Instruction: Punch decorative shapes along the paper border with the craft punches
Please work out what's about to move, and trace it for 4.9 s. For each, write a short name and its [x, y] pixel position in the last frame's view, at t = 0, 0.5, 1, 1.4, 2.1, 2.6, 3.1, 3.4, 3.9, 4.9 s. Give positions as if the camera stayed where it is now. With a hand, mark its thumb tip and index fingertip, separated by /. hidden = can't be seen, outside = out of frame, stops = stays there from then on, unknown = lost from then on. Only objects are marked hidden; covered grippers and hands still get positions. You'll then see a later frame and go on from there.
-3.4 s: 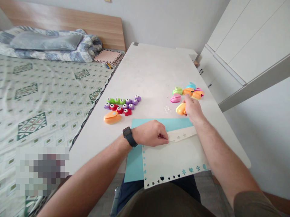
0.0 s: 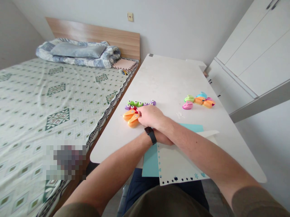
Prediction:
white paper sheet with punched border: hidden hidden [185, 155] [191, 152] [192, 152] [192, 151] [189, 148] stops
orange craft punch: [133, 120] [133, 117] [136, 114] stops
orange craft punch: [208, 104] [208, 104] [208, 104] [208, 103] [210, 107] [210, 106] [202, 110] [202, 113] [203, 110] [200, 116]
right hand: [141, 119]/[140, 117] [134, 117]/[138, 113] [162, 100]/[167, 97] [211, 100]/[211, 98] [212, 106]/[213, 105] [212, 102]/[211, 103] [204, 108]/[199, 107] [206, 107]/[200, 107] [203, 112]/[202, 107] [200, 116]/[196, 111]

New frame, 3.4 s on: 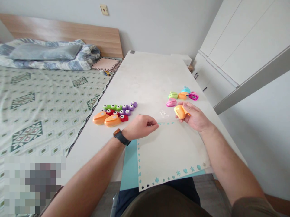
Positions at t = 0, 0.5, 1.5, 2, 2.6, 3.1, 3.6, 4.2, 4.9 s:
orange craft punch: [180, 112] [181, 108] [180, 114] [179, 120] stops
right hand: [184, 105]/[179, 105] [181, 110]/[181, 105] [180, 114]/[177, 109] [177, 114]/[175, 116] [177, 112]/[175, 118] stops

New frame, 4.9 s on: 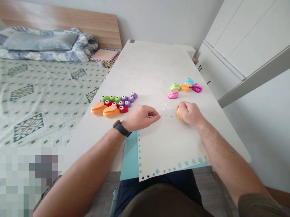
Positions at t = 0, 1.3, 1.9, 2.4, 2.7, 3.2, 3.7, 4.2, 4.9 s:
white paper sheet with punched border: [171, 143] [171, 143] [171, 144] [171, 144] [171, 144] [171, 144] [171, 144] [171, 143] [166, 157]
orange craft punch: [180, 113] [184, 106] [186, 100] [181, 101] [184, 101] [189, 102] [194, 104] [198, 101] [195, 101]
left hand: [159, 117]/[158, 119] [159, 117]/[158, 121] [159, 118]/[158, 122] [159, 119]/[158, 122] [159, 119]/[158, 122] [159, 119]/[158, 122] [159, 119]/[158, 123] [159, 120]/[158, 123] [159, 126]/[155, 129]
right hand: [180, 103]/[178, 111] [187, 97]/[183, 103] [192, 91]/[188, 94] [186, 94]/[184, 96] [190, 91]/[186, 95] [190, 96]/[185, 97] [193, 96]/[187, 99] [200, 93]/[193, 95] [197, 92]/[193, 95]

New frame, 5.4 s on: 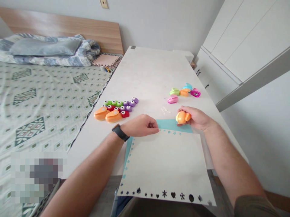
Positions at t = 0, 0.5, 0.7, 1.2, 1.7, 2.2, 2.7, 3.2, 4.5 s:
white paper sheet with punched border: [166, 160] [166, 161] [165, 161] [166, 160] [167, 156] [167, 158] [166, 161] [168, 158] [173, 150]
orange craft punch: [183, 118] [184, 109] [184, 107] [184, 103] [187, 106] [151, 107] [134, 111] [130, 106] [131, 105]
orange craft punch: [184, 92] [184, 92] [184, 92] [184, 92] [184, 92] [184, 92] [184, 92] [184, 92] [192, 89]
left hand: [158, 131]/[156, 133] [158, 131]/[156, 133] [158, 131]/[156, 133] [158, 130]/[155, 132] [158, 128]/[155, 130] [157, 129]/[154, 132] [156, 129]/[153, 131] [156, 128]/[152, 131] [159, 124]/[156, 126]
right hand: [180, 106]/[179, 112] [187, 98]/[185, 103] [188, 97]/[186, 102] [186, 97]/[185, 100] [188, 101]/[189, 102] [150, 102]/[153, 102] [123, 104]/[134, 106] [128, 102]/[134, 99] [193, 87]/[195, 87]

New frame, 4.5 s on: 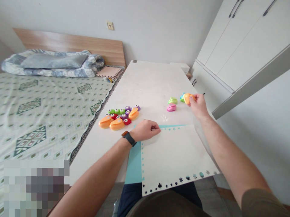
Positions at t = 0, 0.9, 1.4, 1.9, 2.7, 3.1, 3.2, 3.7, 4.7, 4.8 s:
orange craft punch: [188, 98] [184, 112] [184, 113] [183, 116] [182, 119] [182, 122] stops
right hand: [189, 97]/[192, 97] [186, 110]/[186, 109] [187, 113]/[183, 108] [184, 116]/[181, 112] [183, 119]/[179, 116] [182, 114]/[179, 119] stops

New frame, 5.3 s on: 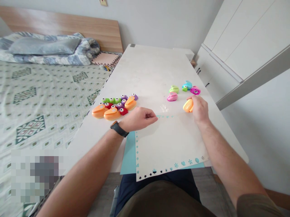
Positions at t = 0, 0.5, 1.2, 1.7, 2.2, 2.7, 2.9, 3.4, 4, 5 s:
white paper sheet with punched border: [169, 144] [167, 147] [165, 150] [165, 151] [165, 152] [164, 153] [164, 154] [163, 154] [164, 152] [169, 148]
orange craft punch: [188, 106] [189, 104] [182, 110] [181, 105] [181, 103] [143, 104] [132, 107] [131, 108] [127, 102] [127, 102]
left hand: [157, 119]/[154, 122] [156, 121]/[152, 124] [154, 123]/[150, 126] [154, 123]/[150, 126] [154, 124]/[151, 126] [152, 125]/[150, 128] [152, 125]/[150, 128] [151, 124]/[151, 127] [153, 123]/[150, 126] [153, 120]/[151, 123]
right hand: [193, 96]/[188, 100] [194, 94]/[189, 97] [182, 100]/[180, 105] [186, 95]/[181, 99] [184, 92]/[180, 97] [135, 100]/[143, 99] [121, 103]/[133, 105] [125, 101]/[133, 102] [149, 87]/[150, 88] [173, 94]/[176, 94]

